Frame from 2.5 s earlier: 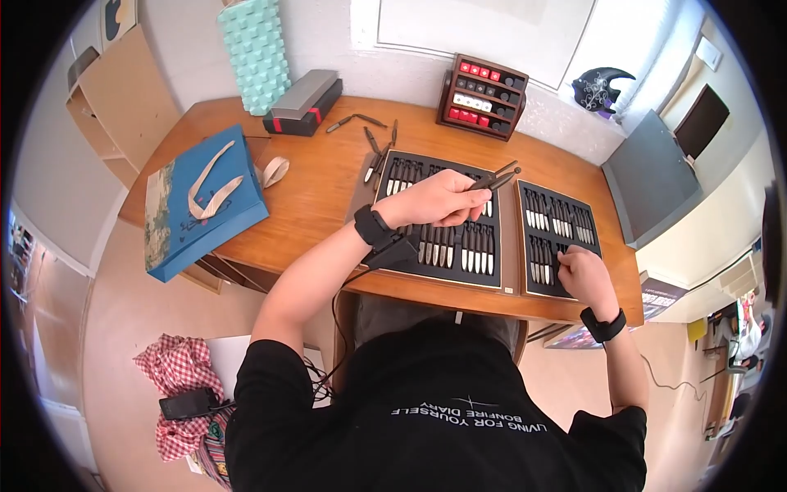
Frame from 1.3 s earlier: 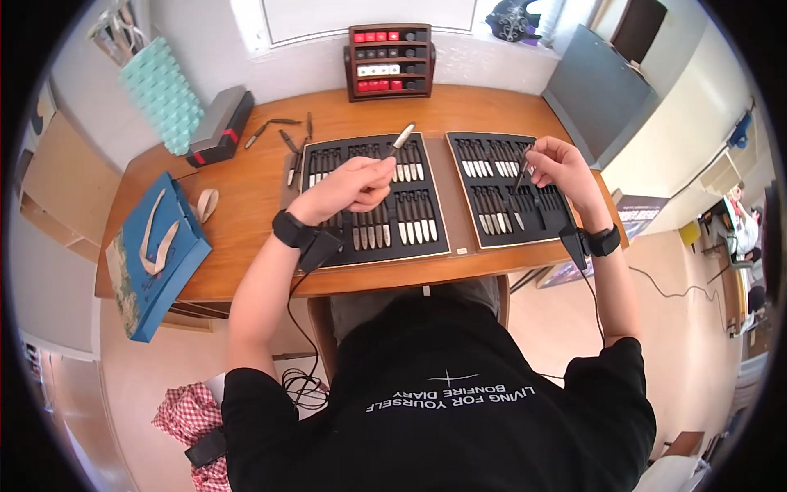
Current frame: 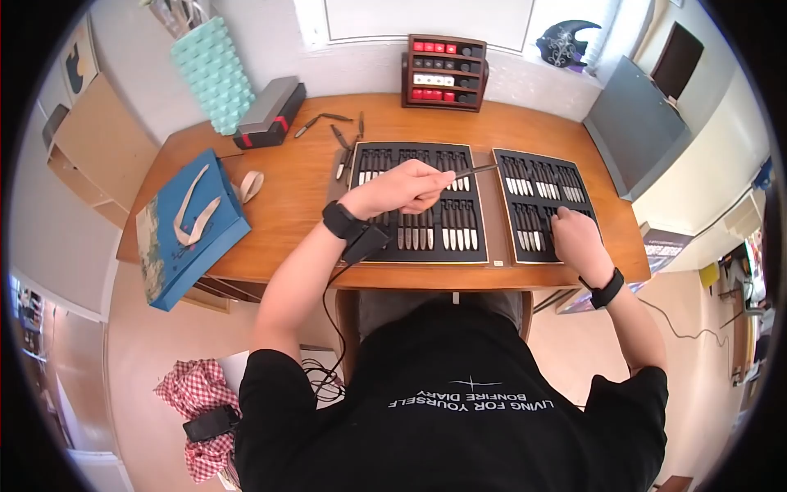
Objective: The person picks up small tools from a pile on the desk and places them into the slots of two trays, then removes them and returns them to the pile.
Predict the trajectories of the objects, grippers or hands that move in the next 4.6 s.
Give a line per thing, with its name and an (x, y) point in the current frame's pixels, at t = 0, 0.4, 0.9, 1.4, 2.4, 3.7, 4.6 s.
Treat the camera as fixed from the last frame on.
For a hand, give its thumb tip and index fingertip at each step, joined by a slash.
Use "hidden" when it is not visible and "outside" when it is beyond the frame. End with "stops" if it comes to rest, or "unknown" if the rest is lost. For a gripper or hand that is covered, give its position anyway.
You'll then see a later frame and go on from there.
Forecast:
dark stick with white tip: (473, 171) (469, 169) (470, 170) (474, 175) (572, 221) (558, 230) (560, 229)
left hand: (451, 174)/(417, 195) (450, 171)/(414, 194) (450, 171)/(417, 197) (449, 171)/(416, 203) (446, 160)/(428, 206) stops
right hand: (557, 228)/(560, 232) (561, 232)/(560, 233) (559, 229)/(561, 233) (551, 189)/(542, 178) (570, 208)/(570, 206) (566, 240)/(558, 219) (566, 240)/(558, 217)

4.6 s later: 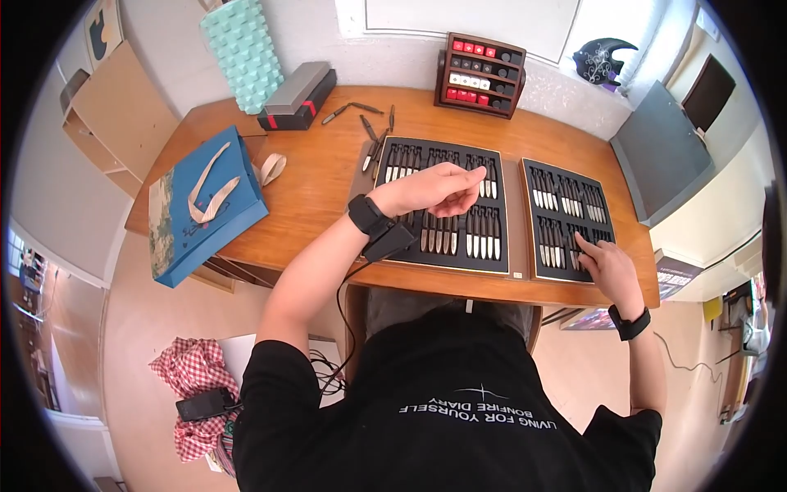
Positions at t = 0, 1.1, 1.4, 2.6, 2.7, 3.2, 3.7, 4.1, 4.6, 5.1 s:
dark stick with white tip: (370, 156) (370, 156) (370, 156) hidden hidden hidden (375, 138) (453, 119) (559, 216) (596, 219)
dark stick with white tip: hidden hidden hidden hidden hidden hidden hidden (440, 132) (531, 225) (513, 160)
dark stick with white tip: hidden hidden hidden hidden hidden hidden hidden (429, 126) (522, 212) (503, 147)
left hand: (482, 169)/(460, 209) (480, 166)/(460, 205) (480, 169)/(459, 207) (478, 167)/(460, 206) (478, 164)/(460, 201) (380, 155)/(357, 148) (375, 152)/(361, 156) (425, 150)/(416, 170) (515, 230)/(506, 231) (498, 162)/(486, 182)
right hand: (586, 259)/(581, 236) (584, 258)/(580, 234) (587, 260)/(580, 234) (581, 264)/(580, 235) (583, 261)/(580, 236) (576, 216)/(568, 206) (586, 243)/(577, 235) (577, 214)/(565, 206) (567, 218)/(557, 202) (604, 210)/(603, 196)

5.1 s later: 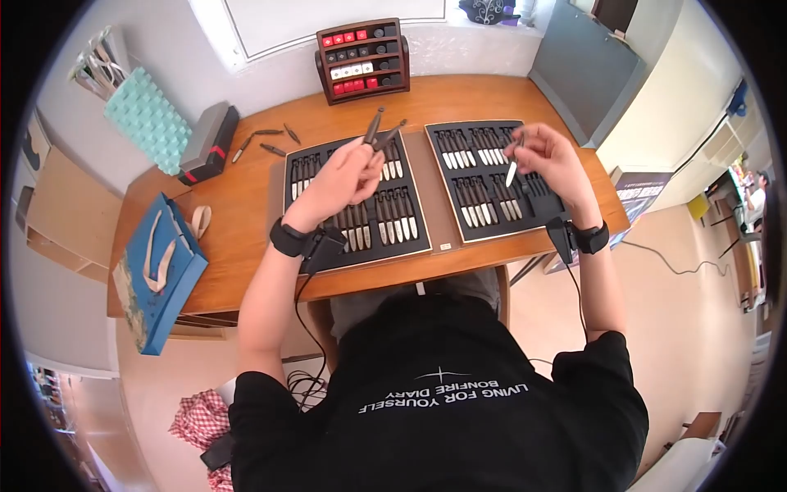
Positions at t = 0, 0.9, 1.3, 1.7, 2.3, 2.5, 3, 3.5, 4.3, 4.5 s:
dark stick with white tip: (514, 162) (516, 195) (514, 196) (515, 197) hidden hidden hidden (515, 187) stops
dark stick with white tip: (386, 138) (385, 142) (387, 143) (390, 145) (402, 158) (404, 163) (515, 177) (527, 194) stops
dark stick with white tip: (371, 129) (369, 134) (370, 136) (376, 139) (379, 149) (388, 157) (386, 153) (388, 154) (387, 152) (393, 166)
left hand: (371, 146)/(365, 171) (367, 152)/(368, 171) (368, 155)/(368, 173) (375, 154)/(373, 177) (384, 165)/(388, 186) (388, 172)/(392, 197) (387, 171)/(388, 196) (387, 171)/(389, 196) (386, 171)/(384, 203) (393, 185)/(383, 221)
right hand: (518, 150)/(514, 135) (520, 196)/(529, 196) (526, 197)/(525, 187) (525, 203)/(516, 186) (461, 168)/(461, 170) (409, 161)/(400, 162) (505, 157)/(509, 155) (519, 180)/(523, 177) (529, 203)/(522, 189) (480, 183)/(473, 173)

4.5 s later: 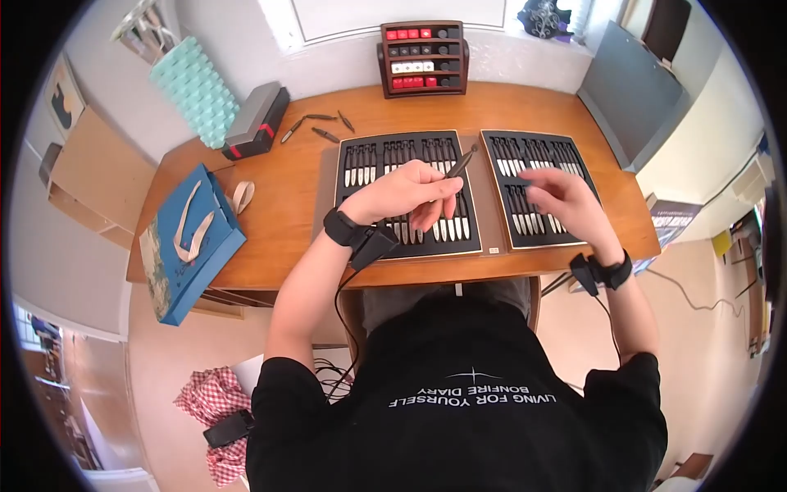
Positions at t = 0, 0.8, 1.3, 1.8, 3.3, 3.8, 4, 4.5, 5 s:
dark stick with white tip: (460, 165) (589, 196) (584, 205) (578, 207) (578, 189) stops
left hand: (458, 183)/(444, 217) (458, 201)/(452, 226) (457, 203)/(452, 227) (460, 199)/(455, 219) (323, 133)/(326, 124) (315, 116)/(316, 110) (317, 120)/(315, 116) (350, 111)/(341, 109) (352, 90)/(344, 92)
right hand: (535, 193)/(529, 182) (592, 163)/(585, 165) (579, 184)/(577, 182) (581, 203)/(578, 195) (589, 196)/(573, 177) (590, 196)/(574, 177) (589, 197)/(573, 177) (588, 195)/(575, 177) (587, 159)/(578, 153)

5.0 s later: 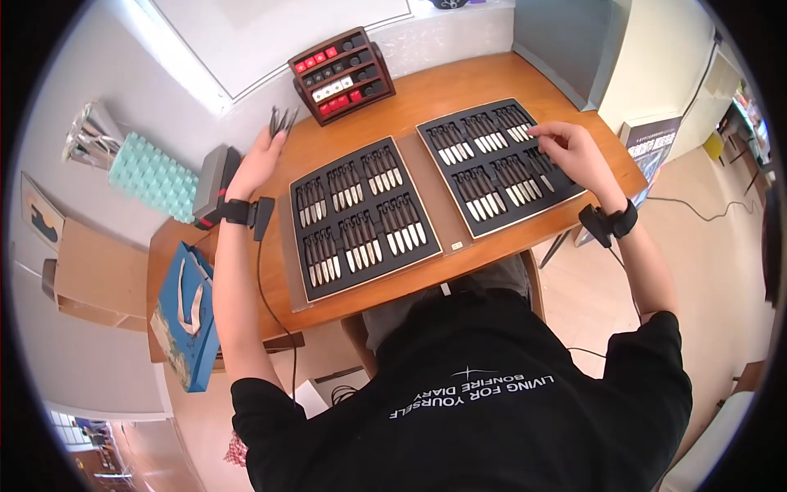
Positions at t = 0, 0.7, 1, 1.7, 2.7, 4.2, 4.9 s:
dark stick with white tip: (282, 124) (386, 165) (384, 174) (482, 165) (543, 169) stops
dark stick with white tip: (290, 123) (357, 134) (366, 145) (359, 144) (367, 152) (551, 166) (549, 168)
dark stick with white tip: (278, 125) (345, 137) (355, 145) (349, 146) (356, 155) (370, 169) (368, 170)
dark stick with white tip: (273, 123) (337, 136) (347, 145) (343, 147) (349, 152) (365, 163) (356, 165)
left hand: (283, 140)/(279, 142) (353, 151)/(358, 163) (364, 161)/(373, 166) (355, 161)/(363, 171) (361, 164)/(370, 177) (378, 177)/(383, 192) (364, 188)/(385, 183)
right hand: (545, 140)/(534, 134) (410, 163)/(412, 160) (402, 171)/(407, 167) (479, 145)/(475, 153) (543, 165)/(542, 164) (543, 157)/(544, 152) (521, 141)/(511, 138)

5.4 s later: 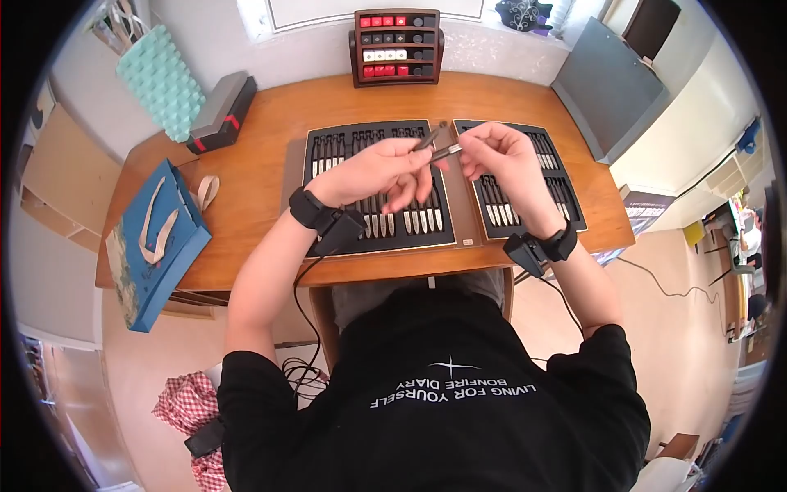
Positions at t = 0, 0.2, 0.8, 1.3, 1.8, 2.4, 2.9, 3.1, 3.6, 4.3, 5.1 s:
dark stick with white tip: (444, 153) (437, 177) (571, 186) (569, 201) (569, 200) (569, 200) (569, 200) (569, 200) (569, 200) hidden hidden
dark stick with white tip: (427, 140) (422, 139) (421, 133) (423, 133) (447, 154) (468, 150) (570, 191) (574, 187) (574, 194) (573, 196) hidden
left hand: (430, 154)/(440, 172) (428, 153)/(429, 164) (425, 145)/(415, 163) (428, 147)/(417, 164) (434, 158)/(413, 193) (442, 185)/(431, 207) (437, 178)/(434, 197) (437, 179)/(435, 197) (438, 181)/(435, 197) (436, 181)/(433, 194) (380, 247)/(375, 190)
right hand: (463, 148)/(458, 151) (455, 190)/(453, 191) (571, 178)/(571, 178) (568, 193)/(569, 190) (561, 178)/(560, 179) (495, 130)/(484, 130) (571, 176)/(575, 182) (578, 172)/(581, 179) (569, 186)/(573, 181) (575, 195)/(573, 200) (536, 237)/(570, 204)

